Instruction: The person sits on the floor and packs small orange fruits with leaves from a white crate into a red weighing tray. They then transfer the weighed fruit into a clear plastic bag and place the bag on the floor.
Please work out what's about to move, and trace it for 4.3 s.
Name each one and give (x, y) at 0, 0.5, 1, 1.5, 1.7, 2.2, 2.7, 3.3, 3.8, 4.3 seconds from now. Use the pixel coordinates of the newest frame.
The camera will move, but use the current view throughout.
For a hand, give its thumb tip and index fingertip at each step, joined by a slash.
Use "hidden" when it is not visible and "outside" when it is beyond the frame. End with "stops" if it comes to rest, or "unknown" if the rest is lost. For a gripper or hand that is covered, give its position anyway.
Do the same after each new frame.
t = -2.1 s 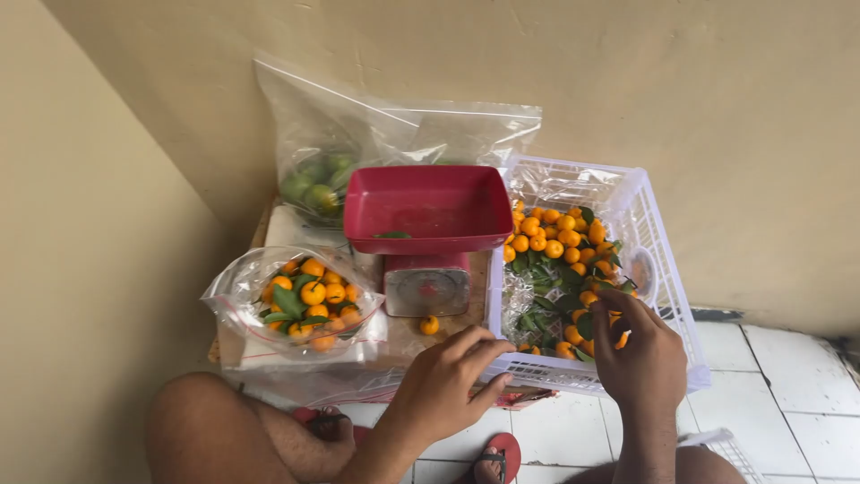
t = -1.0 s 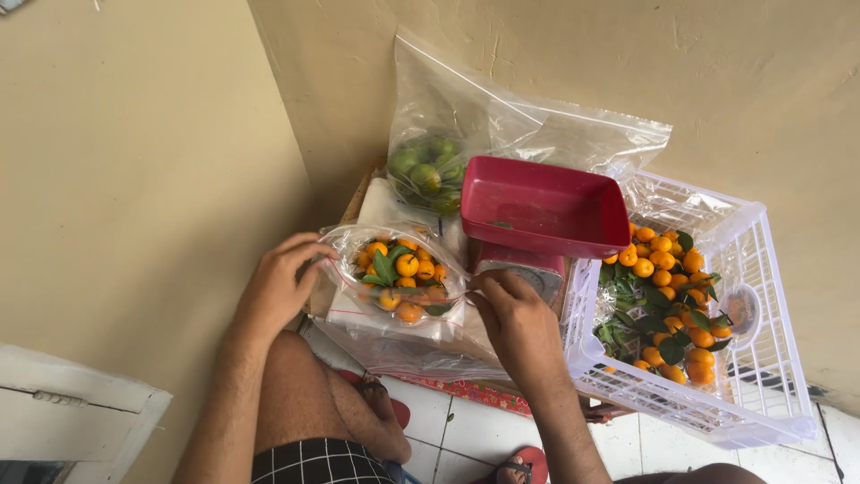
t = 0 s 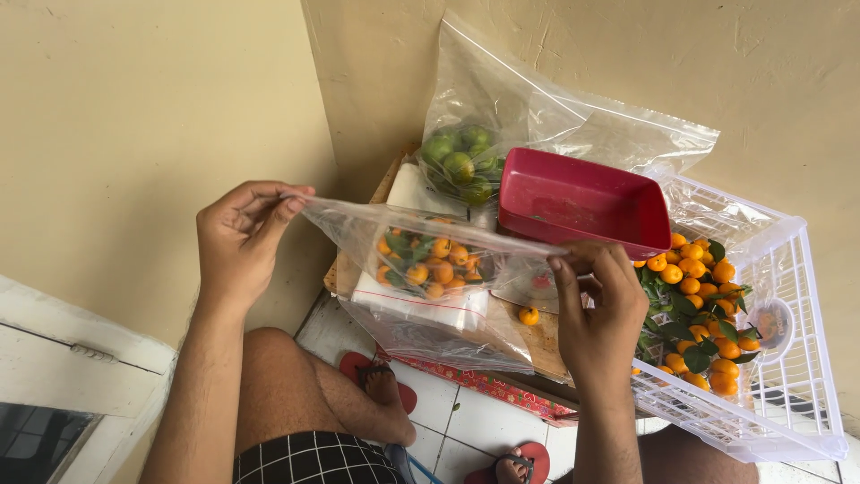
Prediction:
clear zip bag of small oranges: (427, 251) (424, 257) (439, 245) (446, 259) (450, 261) (453, 259) (422, 251) (411, 264) (422, 265) (421, 265)
left hand: (301, 196)/(303, 194) (295, 231)/(297, 231) (315, 262)/(328, 263) (312, 278)/(320, 276) (308, 275)/(315, 277) (316, 282)/(317, 280) (299, 268)/(300, 272) (279, 257)/(280, 259) (274, 255)/(274, 257) (261, 248)/(260, 249)
right hand: (561, 257)/(560, 254) (562, 272)/(558, 273) (367, 293)/(361, 256) (348, 278)/(330, 274) (342, 277)/(337, 276) (352, 275)/(337, 278) (416, 270)/(400, 275) (441, 272)/(445, 270) (479, 273)/(484, 278) (509, 274)/(518, 279)

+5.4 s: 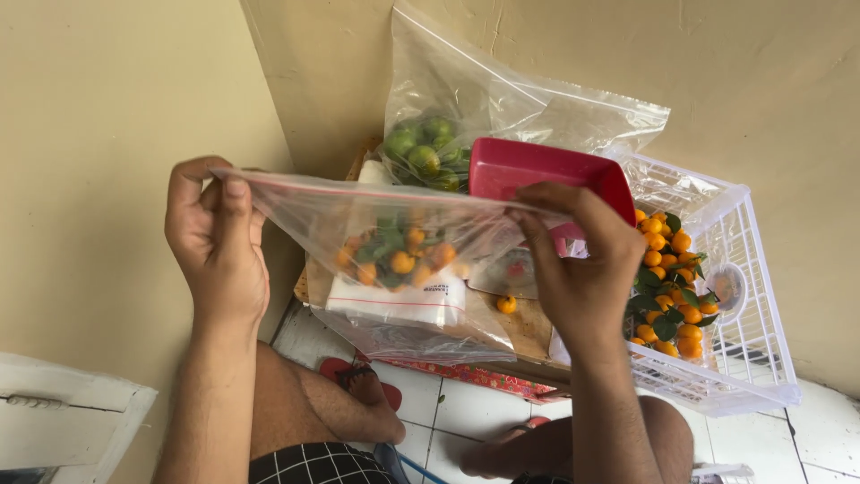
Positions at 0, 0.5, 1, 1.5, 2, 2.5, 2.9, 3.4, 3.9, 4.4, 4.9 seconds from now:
clear zip bag of small oranges: (390, 235) (438, 373) outside outside outside outside outside outside outside outside outside
left hand: (234, 182)/(234, 179) (347, 233)/(337, 233) (559, 451)/(575, 439) (533, 411)/(544, 379) (484, 314)/(489, 303) outside outside outside outside outside outside
right hand: (512, 208)/(522, 196) (684, 307)/(773, 274) outside/(576, 447) outside outside outside outside outside outside outside outside

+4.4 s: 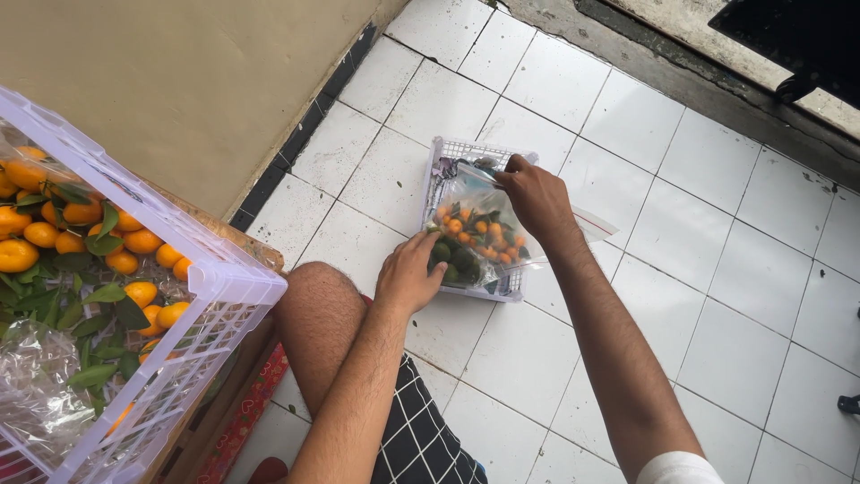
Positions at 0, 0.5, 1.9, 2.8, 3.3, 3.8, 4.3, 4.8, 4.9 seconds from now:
clear zip bag of small oranges: (490, 225) (435, 212) stops
left hand: (444, 265)/(437, 235) (447, 276)/(446, 246) outside outside outside outside outside outside outside
right hand: (504, 192)/(495, 190) (472, 255)/(464, 255) outside outside outside outside outside outside outside

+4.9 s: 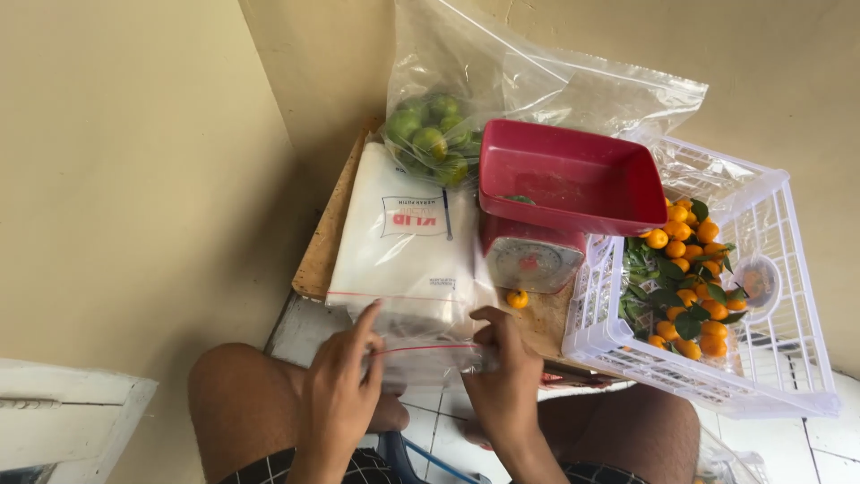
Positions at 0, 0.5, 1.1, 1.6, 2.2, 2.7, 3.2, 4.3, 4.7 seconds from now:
empty clear zip bag: (419, 339) (423, 336) (424, 331) (428, 325) (410, 351) (411, 263) (399, 244) stops
left hand: (375, 347)/(372, 315) (413, 360)/(381, 351) (399, 358)/(386, 343) (400, 333)/(367, 333) (387, 324)/(349, 342) (360, 275)/(376, 235) (336, 235)/(354, 207) (344, 242)/(337, 224) (360, 262)/(355, 236)
right hand: (478, 367)/(476, 318) (473, 335)/(473, 291) (508, 317)/(509, 280) (505, 322)/(528, 284) (480, 340)/(493, 281) (416, 307)/(413, 253) (421, 269)/(392, 237) (436, 268)/(403, 244) (430, 274)/(398, 224)

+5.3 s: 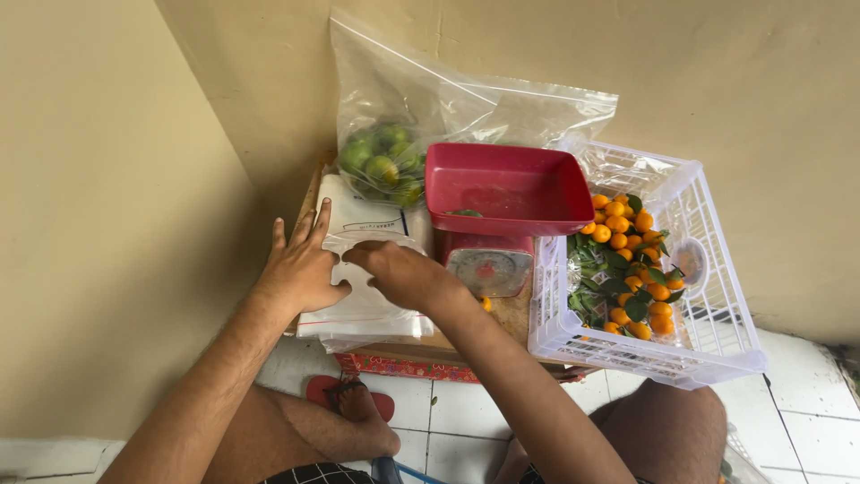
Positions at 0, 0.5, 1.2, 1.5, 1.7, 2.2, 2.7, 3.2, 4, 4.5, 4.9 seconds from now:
small orange with leafy stem: hidden hidden hidden hidden (616, 301) (454, 272) (348, 279) (350, 288) (406, 225) (478, 183) (468, 181)
small round orange: hidden hidden hidden hidden hidden hidden (685, 287) (384, 274) (427, 227) (516, 154) (525, 152)
left hand: (345, 288)/(335, 268) (381, 279)/(385, 267) (579, 317)/(581, 321) (575, 316)/(583, 314) (602, 306)/(603, 297) (428, 290)/(444, 263) (337, 270)/(333, 255) (311, 288)/(298, 275) (312, 291)/(303, 283) (319, 290)/(303, 283) (321, 291)/(304, 286)
right hand: (374, 289)/(348, 264) (598, 298)/(590, 283) (630, 315)/(626, 299) (637, 331)/(635, 299) (631, 338)/(642, 300) (634, 343)/(640, 297) (675, 289)/(693, 271) (386, 289)/(371, 256) (406, 246)/(393, 233) (496, 162)/(495, 157) (517, 162)/(514, 135)

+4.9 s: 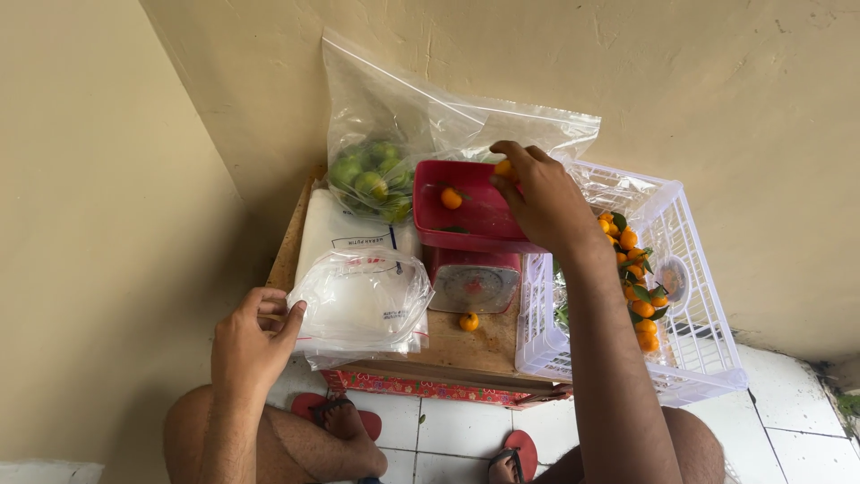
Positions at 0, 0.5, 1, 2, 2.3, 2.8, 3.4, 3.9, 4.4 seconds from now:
small round orange: (505, 169) (483, 204) stops
small orange sprig with large leaf: hidden hidden (602, 321) (559, 255) (448, 216) stops
small oranges with leaf: hidden hidden hidden (600, 336) (600, 336) (600, 336) (607, 330) (613, 325) (527, 282)
small orange with stem: hidden hidden hidden hidden hidden hidden hidden (629, 316) (645, 287)
left hand: (301, 306)/(285, 300) (414, 310)/(418, 299) (599, 325)/(591, 314) (557, 249)/(568, 238) (451, 211)/(457, 201) (603, 321)/(608, 308) (589, 354)/(583, 344) (615, 330)/(612, 319) (515, 299)/(541, 257)
right hand: (496, 179)/(494, 153) (669, 253)/(655, 233) (627, 319)/(617, 311) (638, 307)/(631, 293) (634, 309)/(630, 292) (609, 331)/(599, 310) (606, 344)/(608, 320) (620, 321)/(618, 307) (638, 294)/(647, 274)

